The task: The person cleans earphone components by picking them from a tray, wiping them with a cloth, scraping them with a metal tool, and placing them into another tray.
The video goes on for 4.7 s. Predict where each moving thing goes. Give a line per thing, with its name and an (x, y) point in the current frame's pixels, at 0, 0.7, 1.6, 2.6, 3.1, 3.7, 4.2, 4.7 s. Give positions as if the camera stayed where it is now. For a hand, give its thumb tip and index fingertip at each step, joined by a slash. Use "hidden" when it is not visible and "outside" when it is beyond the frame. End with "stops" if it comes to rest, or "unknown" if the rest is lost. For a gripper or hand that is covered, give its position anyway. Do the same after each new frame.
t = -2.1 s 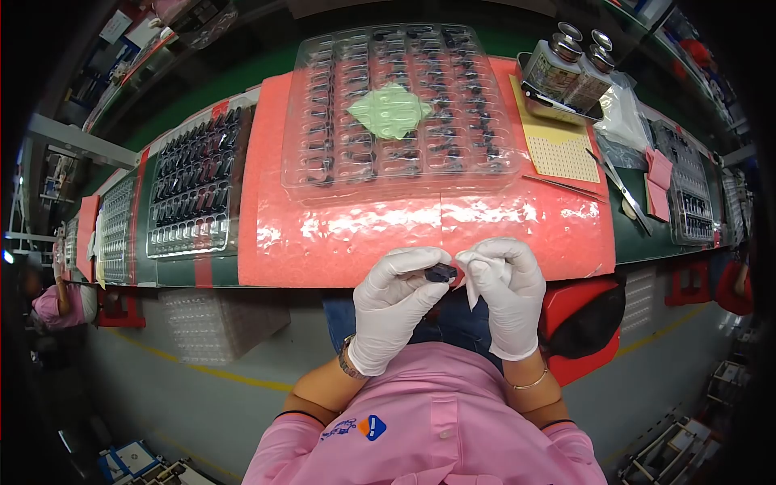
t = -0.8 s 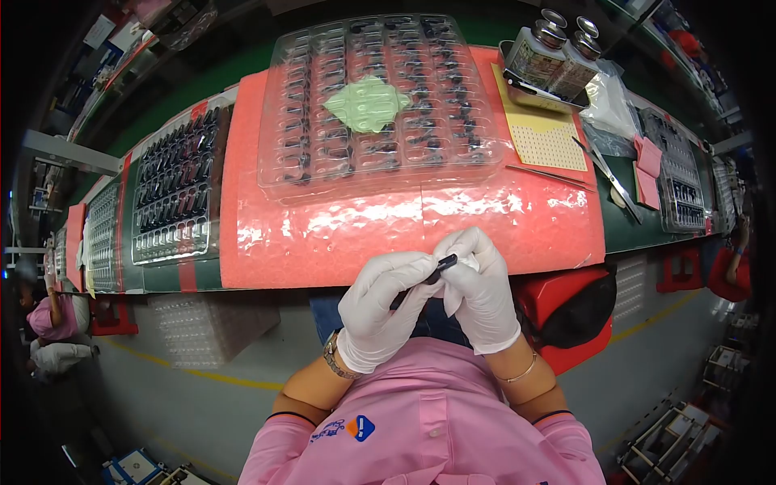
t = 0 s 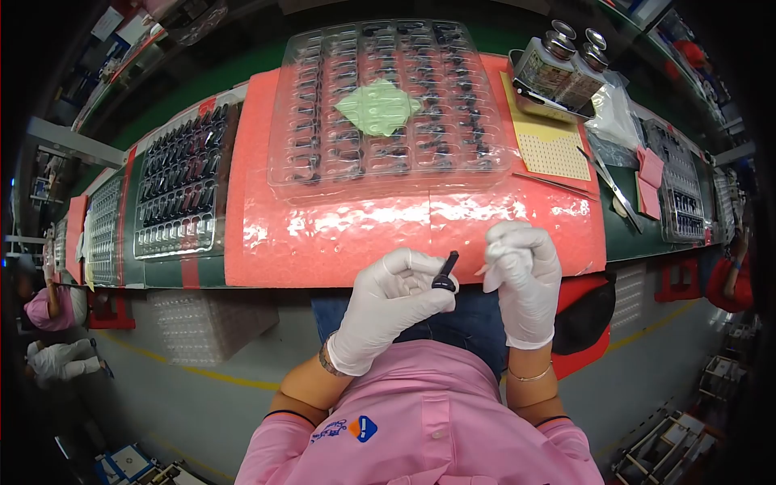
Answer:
dark blue earphone: (445, 275) (442, 282) (435, 272) (430, 267) (427, 260) (425, 260) (423, 260) (435, 275)
white wiping cloth: (495, 268) (491, 258) (482, 271) (494, 255) (480, 261) (464, 272) (460, 274) (455, 285)
left hand: (445, 297)/(440, 272) (440, 304)/(441, 280) (443, 295)/(431, 243) (433, 291)/(429, 251) (432, 285)/(419, 229) (431, 285)/(406, 226) (429, 284)/(410, 240) (433, 295)/(430, 252)
right hand: (502, 256)/(503, 242) (483, 250)/(483, 237) (483, 263)/(485, 249) (498, 255)/(498, 236) (491, 256)/(485, 236) (475, 258)/(467, 244) (470, 262)/(462, 253) (460, 263)/(455, 252)

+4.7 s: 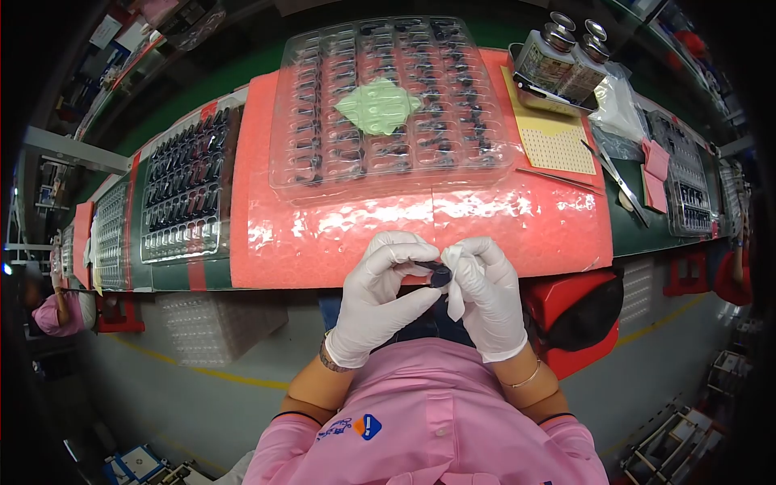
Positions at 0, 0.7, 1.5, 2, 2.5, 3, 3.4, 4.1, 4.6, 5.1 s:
dark blue earphone: (438, 274) (443, 285) (432, 274) (437, 273) (446, 280) (440, 272) (439, 270) (415, 260) (410, 252) (408, 250)
white wiping cloth: (458, 284) (468, 274) (460, 277) (473, 272) (466, 280) (462, 269) (461, 272) (519, 211) stops
metal tweezers: (559, 178) (559, 178) (559, 178) (559, 178) (559, 178) (559, 178) (559, 178) (559, 178) (551, 174) (624, 183)
left hand: (436, 294)/(432, 251) (436, 304)/(442, 250) (430, 292)/(430, 250) (431, 291)/(427, 259) (442, 297)/(437, 262) (431, 290)/(433, 251) (431, 291)/(433, 254) (415, 279)/(410, 245) (409, 272)/(402, 235) (410, 270)/(400, 232)
right hand: (463, 262)/(457, 250) (452, 271)/(458, 264) (468, 259)/(456, 254) (481, 265)/(474, 256) (459, 263)/(458, 255) (464, 257)/(463, 243) (458, 261)/(456, 246) (566, 182)/(569, 166) (563, 185)/(563, 170) (631, 185)/(633, 170)

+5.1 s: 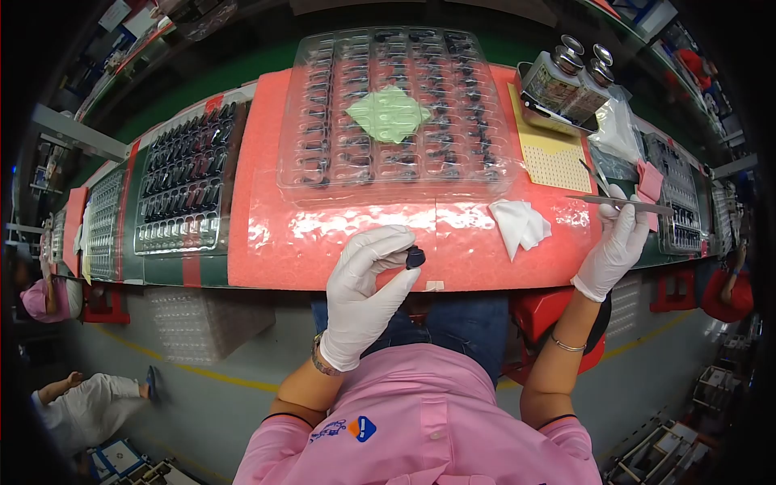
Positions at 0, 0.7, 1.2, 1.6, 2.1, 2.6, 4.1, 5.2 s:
dark blue earphone: (413, 257) (423, 254) (426, 253) (429, 256) (424, 253) (417, 251) (396, 246) (423, 247)
metal tweezers: (620, 202) (595, 165) (596, 166) (549, 246) (525, 256) (513, 258) (587, 225) (557, 180)
left hand: (414, 277)/(408, 239) (427, 272)/(422, 236) (427, 271)/(419, 235) (429, 275)/(425, 237) (424, 272)/(419, 235) (418, 270)/(413, 231) (400, 265)/(397, 223) (420, 263)/(421, 228)
right hand: (626, 205)/(628, 191) (604, 163)/(596, 154) (609, 166)/(602, 156) (571, 251)/(567, 228) (548, 266)/(546, 249) (539, 269)/(537, 252) (602, 240)/(605, 221) (560, 190)/(548, 174)

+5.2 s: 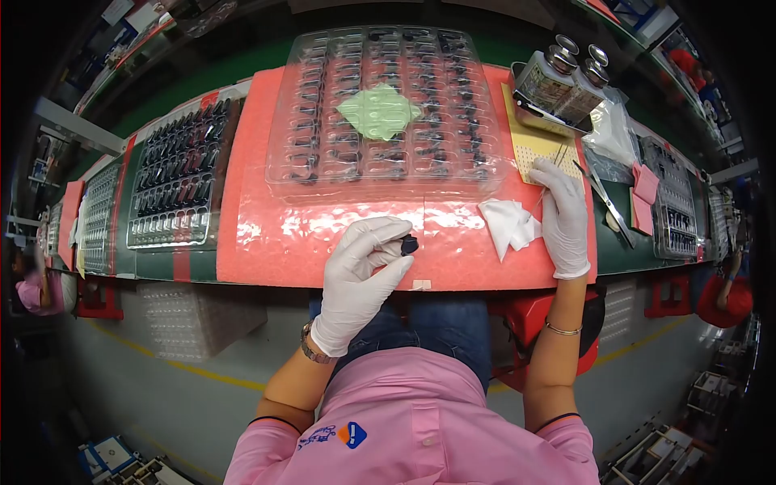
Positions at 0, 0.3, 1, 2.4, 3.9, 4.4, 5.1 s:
dark blue earphone: (409, 245) (407, 243) (409, 254) (399, 257) (423, 235) stops
metal tweezers: (548, 179) (541, 186) (531, 174) stops
metal feeler gauge with fanned blades: (605, 198) (605, 198) (605, 198) (605, 198) hidden (483, 289) (477, 276)
left hand: (406, 261)/(407, 225) (403, 265)/(403, 228) (406, 277)/(404, 236) (398, 282)/(394, 237) (419, 253)/(419, 214) stops
right hand: (552, 190)/(539, 174) (549, 191)/(543, 170) (554, 196)/(559, 175) (522, 225)/(525, 208) (589, 235)/(602, 211) (474, 287)/(483, 266) (477, 280)/(478, 253)

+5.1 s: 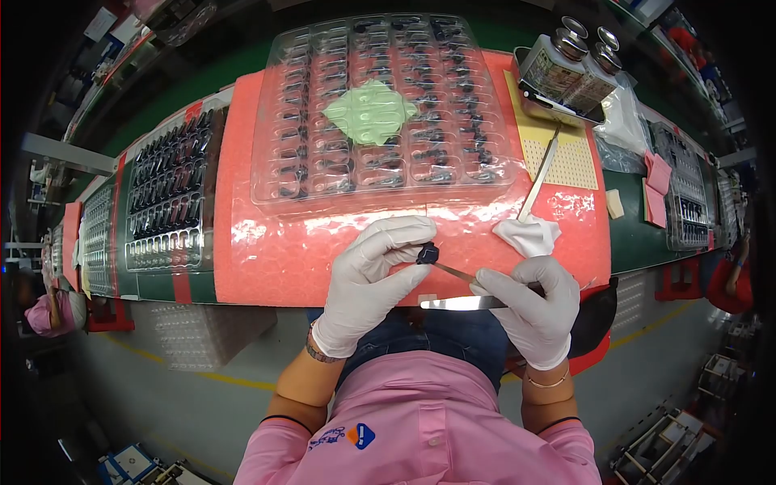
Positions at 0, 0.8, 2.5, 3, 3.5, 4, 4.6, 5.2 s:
metal feeler gauge with fanned blades: (485, 295) (487, 300) (488, 305) hidden hidden (489, 303) (491, 309) (492, 310)
left hand: (424, 273)/(426, 227) (424, 278)/(427, 238) (423, 276)/(429, 236) (422, 276)/(426, 233) (424, 276)/(427, 236) (424, 274)/(430, 240) (425, 277)/(427, 244) (423, 271)/(427, 249)

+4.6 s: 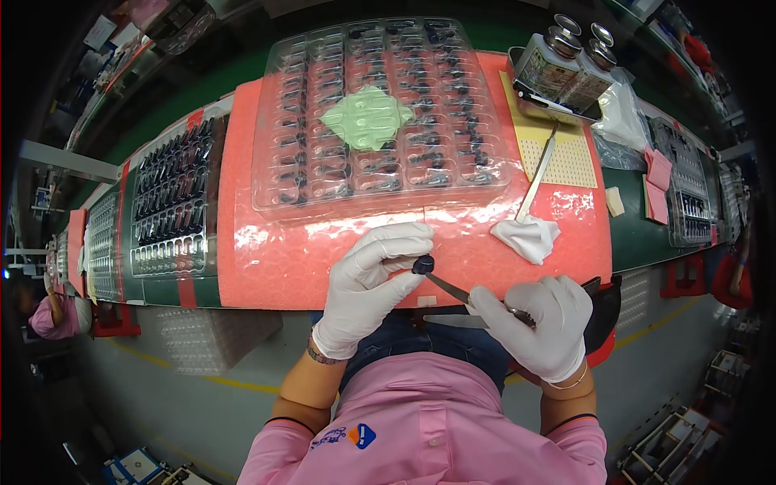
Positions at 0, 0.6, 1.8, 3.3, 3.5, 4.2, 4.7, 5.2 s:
dark blue earphone: (423, 264) (422, 269) (417, 257) (416, 289) (389, 274) (367, 260) (369, 258) (377, 234)
white wiping cloth: (526, 238) (526, 238) (526, 238) (466, 263) (500, 227) stops
metal feeler gauge with fanned blades: (485, 309) (486, 310) (618, 177) (617, 191) (617, 191) (614, 179) (635, 196) (656, 151)
left hand: (422, 279)/(424, 246) (420, 273)/(423, 252) (421, 277)/(414, 232) (422, 303)/(417, 263) (401, 295)/(391, 255) (375, 275)/(365, 236) (382, 272)/(370, 232) (391, 248)/(373, 213)
right hand: (502, 307)/(483, 291) (502, 312)/(484, 295) (613, 181)/(629, 164) (468, 265)/(469, 254) (521, 219)/(528, 205) (613, 186)/(618, 168) (617, 188)/(623, 182) (641, 170)/(646, 155)

